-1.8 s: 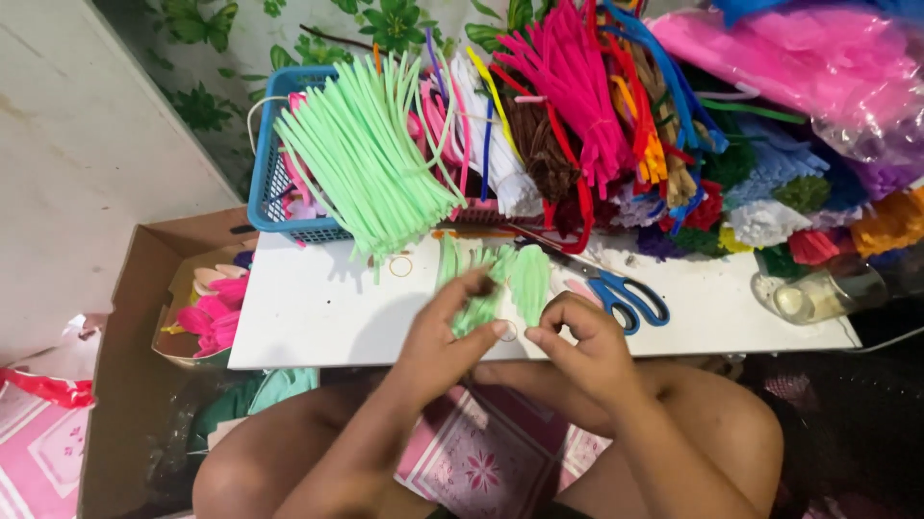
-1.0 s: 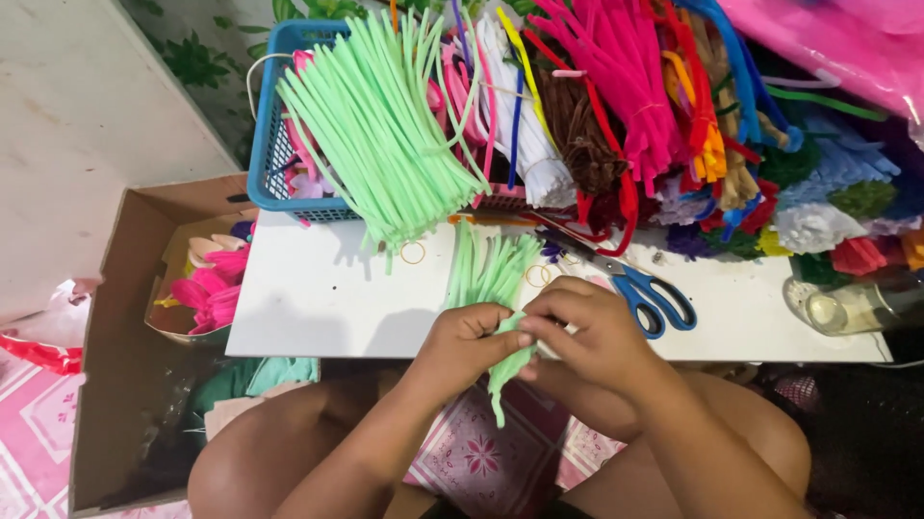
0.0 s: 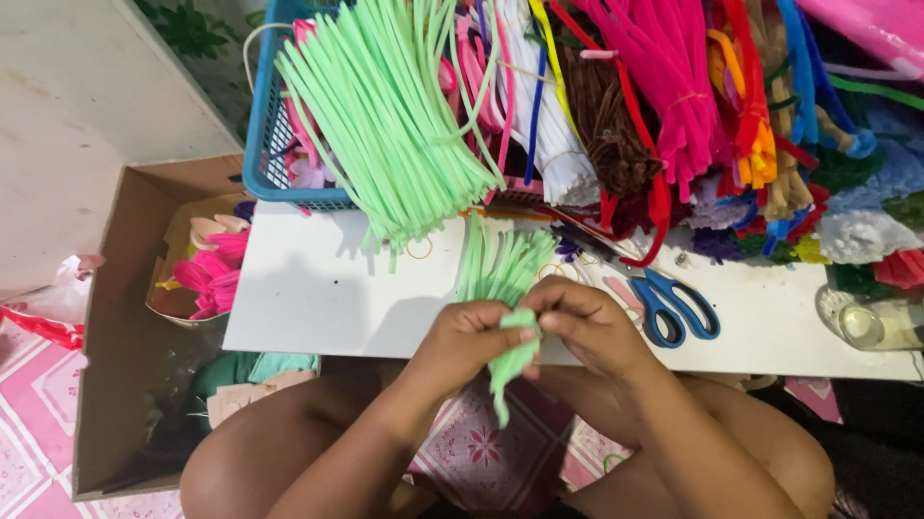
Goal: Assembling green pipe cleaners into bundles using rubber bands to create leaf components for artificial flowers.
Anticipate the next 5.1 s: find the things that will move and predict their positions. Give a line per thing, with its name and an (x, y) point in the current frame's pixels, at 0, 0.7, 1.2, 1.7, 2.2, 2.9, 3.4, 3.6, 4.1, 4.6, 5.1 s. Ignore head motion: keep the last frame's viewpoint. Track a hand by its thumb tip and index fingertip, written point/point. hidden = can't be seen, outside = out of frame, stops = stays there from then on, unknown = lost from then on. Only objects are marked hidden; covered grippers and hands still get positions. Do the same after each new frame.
green pipe cleaner leaf: (514, 350) (504, 285) (328, 271) (324, 266) stops
folded green pipe cleaner bundle: hidden hidden hidden hidden (599, 296) (516, 198) (501, 207) (443, 241) (439, 277) (454, 317) (468, 341)
left hand: (542, 340)/(531, 345) (500, 302)/(489, 299) (321, 287)/(321, 273) (348, 236)/(351, 220) (477, 277)/(513, 254) (497, 299)/(493, 296) (512, 318)/(504, 320) (516, 315)/(511, 312) (517, 350)/(526, 324) (476, 394)/(502, 330) (454, 347)/(449, 323)
right hand: (543, 318)/(529, 312) (514, 299)/(521, 313) (424, 216)/(420, 202) (478, 207)/(483, 195) (686, 340)/(681, 321) (553, 300)/(550, 288) (528, 320)/(528, 322) (526, 339)/(523, 323) (538, 342)/(529, 345) (547, 371)/(536, 377) (533, 401)/(530, 406)

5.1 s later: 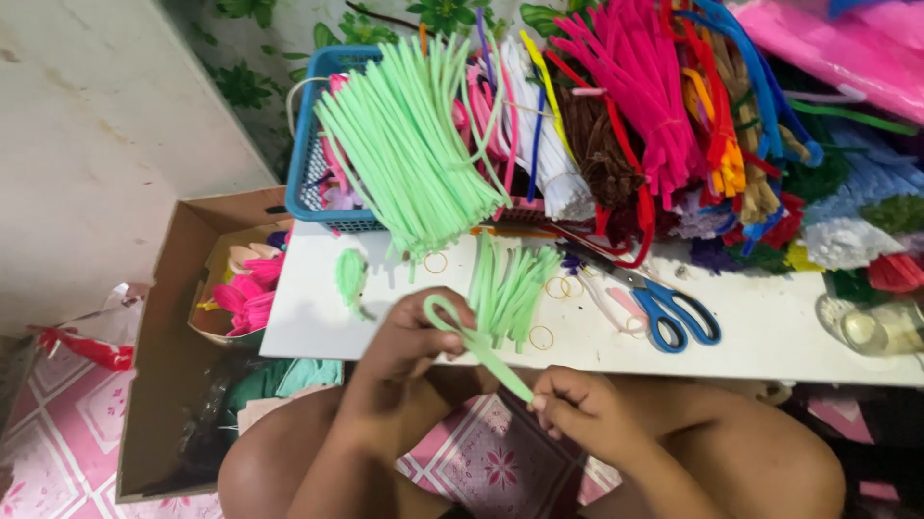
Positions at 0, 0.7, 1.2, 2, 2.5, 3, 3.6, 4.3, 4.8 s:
folded green pipe cleaner bundle: (478, 347) (469, 349) (421, 365) (528, 346) (525, 365) (579, 341) (571, 371) (550, 354) (546, 339)
left hand: (465, 347)/(460, 326) (433, 314)/(446, 313) (390, 336)/(393, 335) (507, 310)/(513, 304) (503, 335)/(509, 322) (577, 353)/(581, 352) (549, 329)/(549, 335) (545, 328)/(545, 317) (530, 315)/(531, 299)
right hand: (540, 407)/(538, 412) (525, 397)/(525, 405) (469, 278)/(481, 275) (549, 336)/(549, 309) (539, 379)/(536, 359) (593, 336)/(590, 348) (574, 368)/(570, 353) (553, 362)/(536, 354) (562, 358)/(557, 375)

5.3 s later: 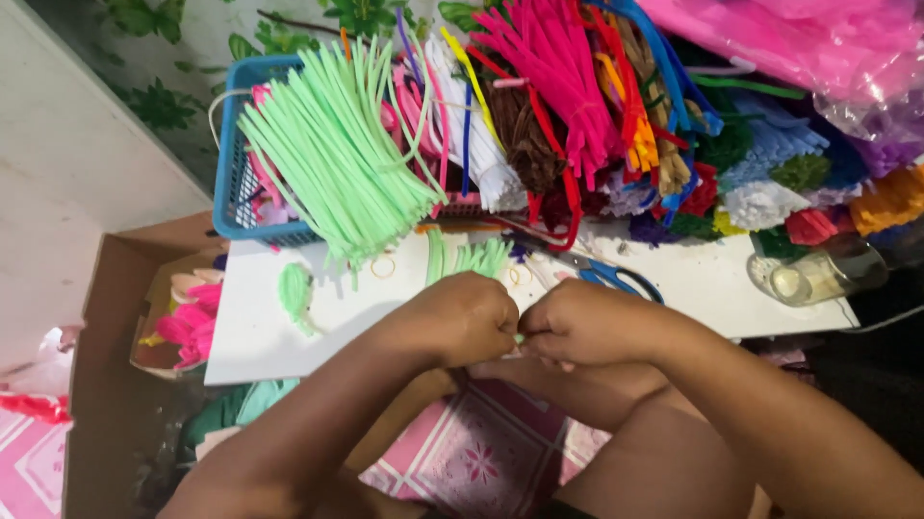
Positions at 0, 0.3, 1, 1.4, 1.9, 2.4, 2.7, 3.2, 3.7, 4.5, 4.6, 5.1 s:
folded green pipe cleaner bundle: (518, 339) (510, 333) (510, 318) (541, 307) (557, 301) (526, 363) (468, 366) (403, 311) (389, 296) (433, 304) (432, 305) (410, 291)
long green pipe cleaner: hidden hidden hidden hidden hidden hidden hidden hidden (425, 161) (526, 406) (530, 410) (478, 384)
left hand: (510, 339)/(484, 344) (499, 329)/(480, 339) (506, 297)/(506, 300) (540, 286)/(538, 291) (568, 318)/(575, 294) (539, 352)/(516, 370) (495, 353)/(462, 373) (417, 309)/(431, 321) (392, 294)/(411, 290) (439, 310)/(455, 292) (437, 306)/(451, 290) (415, 296)/(425, 291)
right hand: (538, 347)/(554, 361) (531, 334)/(530, 336) (523, 303)/(522, 318) (540, 314)/(543, 327) (548, 339)/(537, 356) (553, 336)/(531, 331) (488, 329)/(475, 337) (384, 203)/(381, 180) (441, 183)/(422, 164) (463, 342)/(459, 331) (461, 341)/(457, 332) (465, 367)/(460, 324)

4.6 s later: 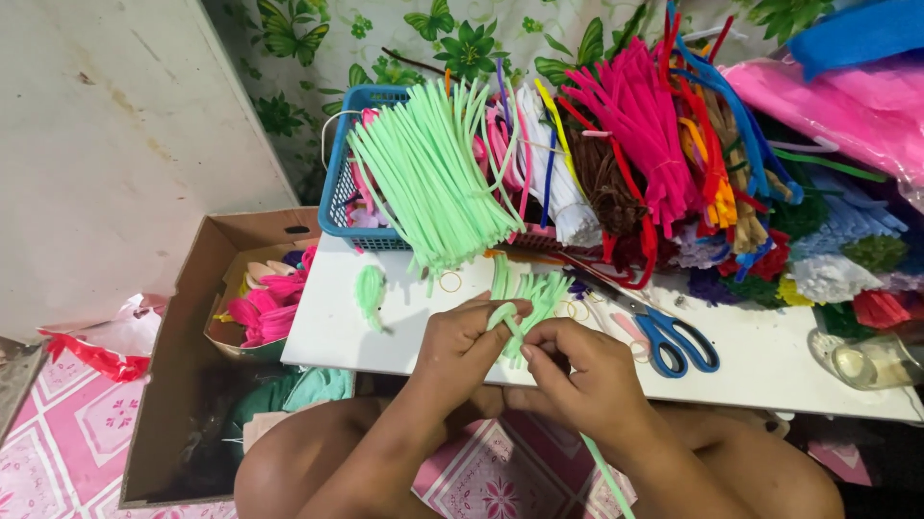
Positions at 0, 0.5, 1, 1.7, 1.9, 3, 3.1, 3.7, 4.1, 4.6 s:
folded green pipe cleaner bundle: (505, 324) (486, 309) (499, 327) (533, 354) (539, 367) (582, 399) (583, 421) (569, 441) (564, 449) (554, 444)
long green pipe cleaner: (588, 438) (535, 407) (571, 389) (568, 406) (546, 396) (615, 335) (619, 331) (606, 419) (584, 421) (583, 418)
left hand: (510, 326)/(525, 314) (490, 313)/(498, 312) (486, 330)/(495, 306) (532, 364)/(526, 351) (528, 373)/(530, 357) (581, 414)/(559, 425) (590, 424)/(598, 430) (563, 453)/(555, 454) (572, 427)/(566, 431) (565, 418)/(569, 430)
right hand: (530, 361)/(527, 352) (523, 389)/(525, 349) (567, 365)/(551, 340) (577, 332)/(563, 319) (541, 318)/(525, 294) (669, 245)/(643, 242) (646, 245)/(630, 221) (613, 434)/(606, 427) (598, 425)/(612, 425) (590, 416)/(602, 408)

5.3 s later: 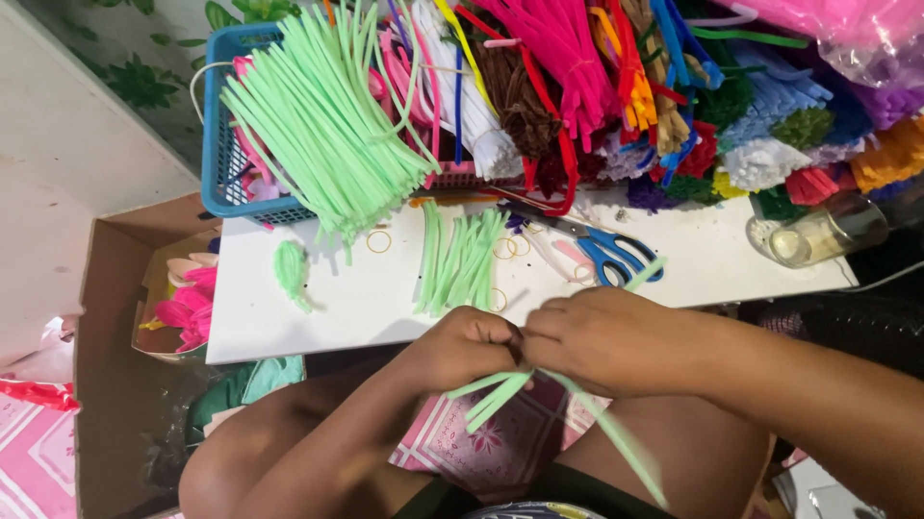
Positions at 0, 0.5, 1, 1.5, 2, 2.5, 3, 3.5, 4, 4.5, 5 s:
folded green pipe cleaner bundle: (495, 395) (534, 344) (526, 334) (488, 354) (465, 310) (478, 285) (502, 317) (504, 327) (506, 319) (495, 335) (492, 352)
long green pipe cleaner: (557, 378) (545, 305) (535, 331) (503, 334) (462, 286) (470, 257) (499, 277) (500, 280) (485, 270) (486, 282) (486, 299)
thin wooden skewer: hidden hidden hidden hidden hidden hidden (479, 285) (474, 292) (498, 274) (487, 291) (495, 313)
left hand: (517, 360)/(519, 370) (520, 347)/(528, 340) (522, 350)/(529, 346) (487, 352)/(484, 357) (454, 301)/(461, 295) (466, 273)/(471, 277) (494, 298)/(488, 296) (490, 299)/(493, 293) (490, 285)/(495, 273) (487, 296)/(488, 302) (486, 316)/(495, 308)
right hand: (544, 358)/(545, 353) (554, 343)/(561, 357) (548, 350)/(551, 335) (583, 248)/(574, 242) (578, 215)/(574, 200) (698, 323)/(684, 311) (564, 290)/(545, 274) (550, 291)/(532, 270) (527, 303)/(515, 285) (538, 292)/(538, 286) (539, 285)/(535, 281)

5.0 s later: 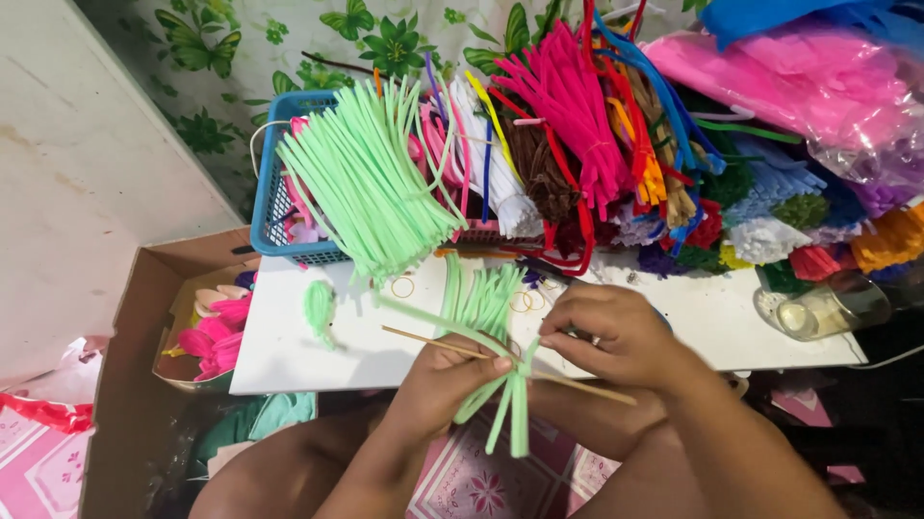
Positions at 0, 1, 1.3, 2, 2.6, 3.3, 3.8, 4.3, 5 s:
folded green pipe cleaner bundle: (505, 402) (497, 399) (484, 365) (494, 409) (483, 380) (496, 368) (502, 372) (513, 348) (512, 388)
long green pipe cleaner: (502, 350) (497, 339) (479, 311) (495, 352) (488, 335) (476, 323) (476, 329) (402, 306) (502, 343)
thin wooden skewer: (510, 365) (508, 355) (469, 323) (506, 366) (478, 339) (455, 336) (462, 337) (506, 315) (497, 342)
left hand: (501, 367)/(510, 360) (483, 348)/(487, 350) (468, 324)/(473, 325) (490, 366)/(492, 365) (475, 335)/(474, 350) (469, 335)/(477, 328) (497, 335)/(502, 339) (517, 383)/(496, 301) (489, 353)/(485, 361)
right hand: (553, 341)/(550, 337) (534, 328)/(532, 326) (535, 379)/(526, 369) (532, 343)/(533, 342) (544, 338)/(553, 347) (517, 347)/(512, 342) (518, 341)/(503, 315) (519, 323)/(510, 320) (522, 343)/(503, 349)

